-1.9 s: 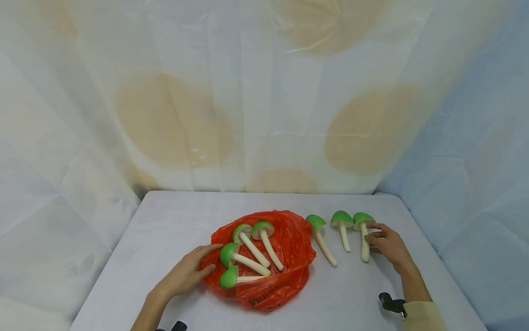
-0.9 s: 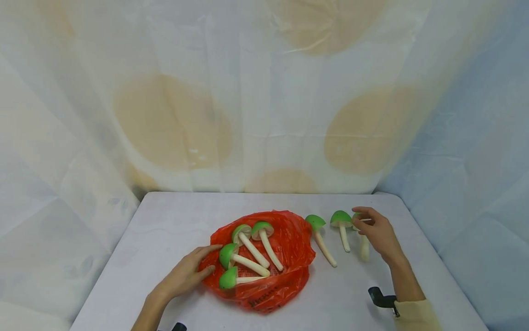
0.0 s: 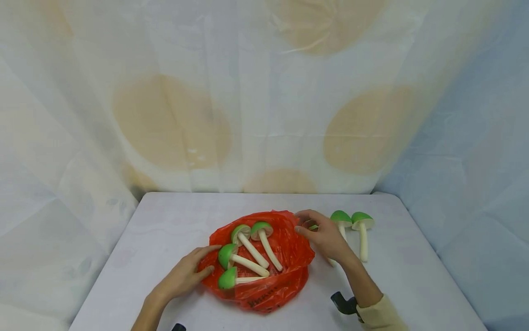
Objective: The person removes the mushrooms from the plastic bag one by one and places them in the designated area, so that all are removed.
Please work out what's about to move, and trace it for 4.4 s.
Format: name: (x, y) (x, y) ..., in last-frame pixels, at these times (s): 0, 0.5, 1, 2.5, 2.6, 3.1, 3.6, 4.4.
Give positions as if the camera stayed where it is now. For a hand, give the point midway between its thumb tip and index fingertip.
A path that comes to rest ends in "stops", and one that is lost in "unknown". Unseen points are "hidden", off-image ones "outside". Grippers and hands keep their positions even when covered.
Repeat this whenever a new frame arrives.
green-capped mushroom: (240, 260) (240, 260) (240, 260) (239, 260) (239, 260) (240, 258) (243, 252) (267, 226)
right hand: (295, 224) (269, 240) (257, 252) (245, 266) (245, 265) (246, 264) (249, 258) (272, 233)

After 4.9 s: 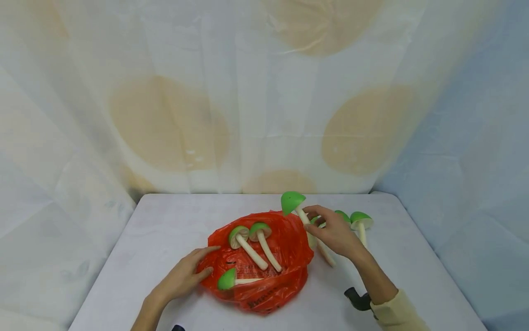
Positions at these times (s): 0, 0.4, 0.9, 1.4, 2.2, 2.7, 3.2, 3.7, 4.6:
green-capped mushroom: (300, 213) (325, 212) (354, 212) (376, 215) (389, 228) (388, 233) stops
right hand: (304, 220) (328, 217) (357, 216) (377, 219) (392, 229) (392, 234) stops

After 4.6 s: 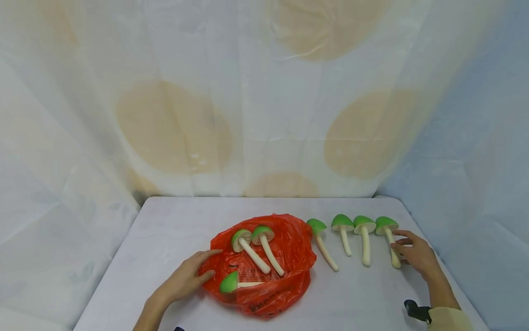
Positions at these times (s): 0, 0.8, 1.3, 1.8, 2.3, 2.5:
right hand: (393, 239) (382, 219) (351, 207) (311, 217) (284, 232) (279, 236)

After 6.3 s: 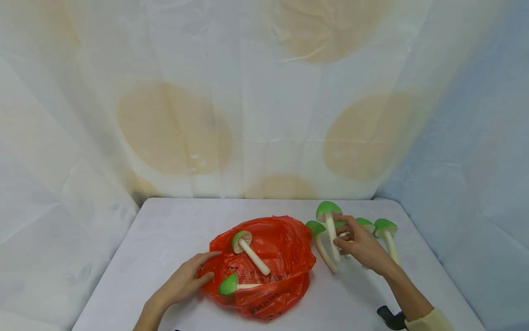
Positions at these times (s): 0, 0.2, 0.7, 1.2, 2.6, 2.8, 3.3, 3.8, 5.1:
green-capped mushroom: (331, 226) (336, 233) (340, 243) (341, 255) stops
right hand: (333, 229) (338, 235) (341, 246) (341, 256) (345, 253) (344, 244) (322, 231) (288, 232) (257, 254)

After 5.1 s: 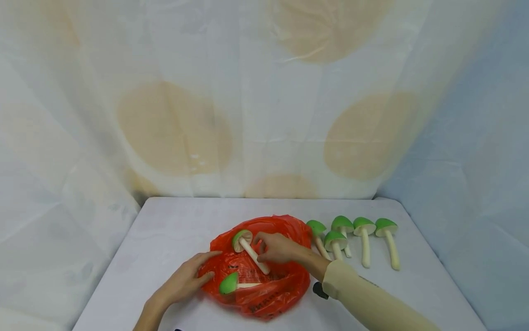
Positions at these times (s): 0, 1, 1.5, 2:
green-capped mushroom: (249, 249) (249, 248) (250, 248) (259, 243)
right hand: (257, 253) (257, 254) (258, 255) (268, 251)

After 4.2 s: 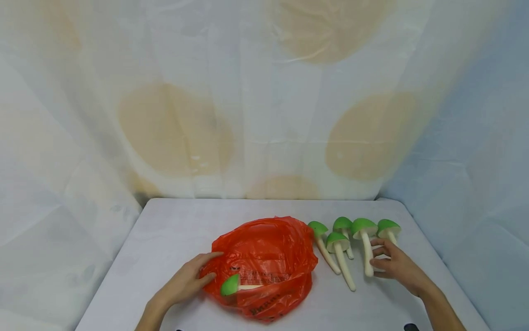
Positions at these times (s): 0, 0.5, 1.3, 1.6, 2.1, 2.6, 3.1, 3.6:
green-capped mushroom: (366, 242) (368, 248) (365, 254) stops
right hand: (369, 252) (372, 259) (368, 263) (368, 263) (373, 256) (349, 230) (307, 231) (275, 251)

